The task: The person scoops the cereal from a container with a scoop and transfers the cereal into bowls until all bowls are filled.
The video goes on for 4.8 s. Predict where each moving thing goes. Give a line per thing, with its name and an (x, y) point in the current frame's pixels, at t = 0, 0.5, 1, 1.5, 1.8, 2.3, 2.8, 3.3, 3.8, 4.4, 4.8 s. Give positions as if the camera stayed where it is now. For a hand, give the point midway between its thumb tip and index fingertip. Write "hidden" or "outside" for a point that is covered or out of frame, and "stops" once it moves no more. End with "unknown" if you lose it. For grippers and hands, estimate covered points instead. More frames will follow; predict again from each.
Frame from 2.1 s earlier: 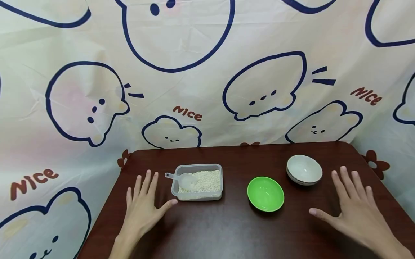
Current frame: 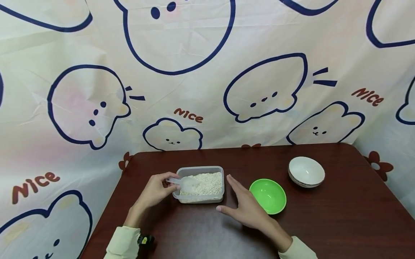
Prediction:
translucent plastic scoop: (185, 183) (186, 184) (184, 182) (191, 182) (193, 182) (192, 182) (191, 179) (186, 176) (195, 175) (214, 175) (227, 176)
left hand: (176, 184) (177, 186) (175, 183) (182, 182) (184, 183) (183, 183) (180, 180) (174, 177) (182, 175) (202, 176) (216, 177)
right hand: (219, 190) (215, 190) (214, 186) (214, 184) (215, 184) (215, 184) (215, 184) (219, 181) (238, 179) (262, 183) (270, 186)

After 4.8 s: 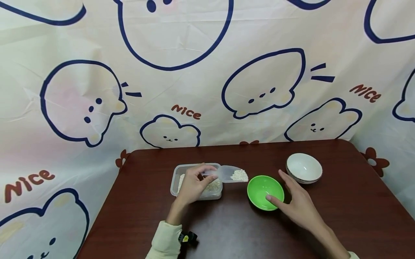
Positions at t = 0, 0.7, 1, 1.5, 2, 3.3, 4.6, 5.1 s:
translucent plastic scoop: (226, 173) (245, 181) (249, 183) (252, 186) (253, 186) (240, 177) (182, 171) (178, 173)
left hand: (214, 174) (234, 180) (238, 183) (241, 184) (241, 184) (227, 176) (168, 172) (164, 174)
right hand: (269, 183) (267, 193) (268, 194) (268, 195) (268, 195) (268, 195) (234, 184) (220, 186)

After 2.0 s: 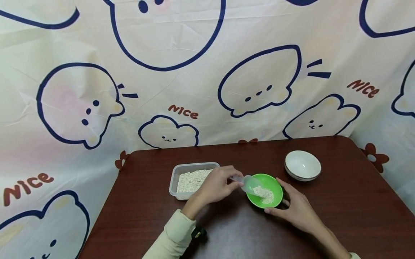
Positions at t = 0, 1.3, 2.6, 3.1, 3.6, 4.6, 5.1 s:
translucent plastic scoop: (250, 184) (238, 176) (180, 171) (176, 173) (181, 177) (194, 181) (195, 181)
left hand: (239, 182) (224, 175) (166, 173) (163, 175) (169, 178) (186, 179) (189, 181)
right hand: (266, 193) (266, 193) (232, 183) (218, 185) (210, 188) (211, 183) (211, 183)

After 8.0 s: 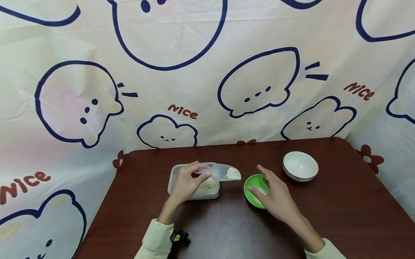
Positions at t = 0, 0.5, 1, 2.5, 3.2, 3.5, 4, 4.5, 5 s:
translucent plastic scoop: (219, 172) (237, 176) (246, 181) (245, 180) (234, 174) (221, 171) (190, 171) (176, 176) (171, 175)
left hand: (207, 172) (225, 176) (235, 180) (235, 179) (222, 175) (208, 171) (179, 173) (163, 177) (159, 178)
right hand: (249, 177) (263, 180) (267, 188) (266, 192) (266, 189) (259, 184) (241, 182) (224, 185) (214, 188)

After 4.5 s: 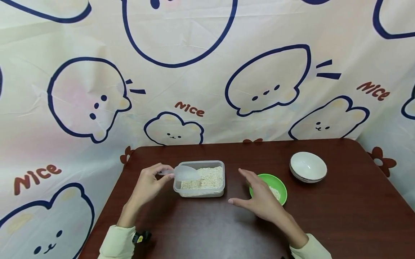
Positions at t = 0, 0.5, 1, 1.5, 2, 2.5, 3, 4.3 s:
translucent plastic scoop: (182, 173) (177, 173) (178, 174) (185, 181) (195, 182) (196, 181) (192, 179) (200, 169)
left hand: (170, 174) (165, 174) (168, 175) (177, 180) (188, 182) (189, 181) (183, 179) (189, 170)
right hand: (229, 184) (220, 187) (214, 185) (214, 181) (215, 179) (215, 179) (216, 179) (243, 177)

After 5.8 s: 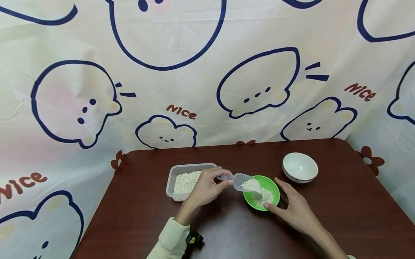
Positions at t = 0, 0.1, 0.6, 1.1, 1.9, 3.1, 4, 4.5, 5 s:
translucent plastic scoop: (241, 182) (242, 182) (246, 184) (243, 181) (243, 180) (189, 171) (172, 173) (175, 173) (183, 175)
left hand: (230, 182) (231, 182) (235, 182) (233, 179) (232, 179) (176, 172) (160, 175) (164, 174) (175, 174)
right hand: (265, 191) (264, 192) (263, 194) (263, 194) (263, 194) (233, 182) (211, 187) (208, 186) (209, 183)

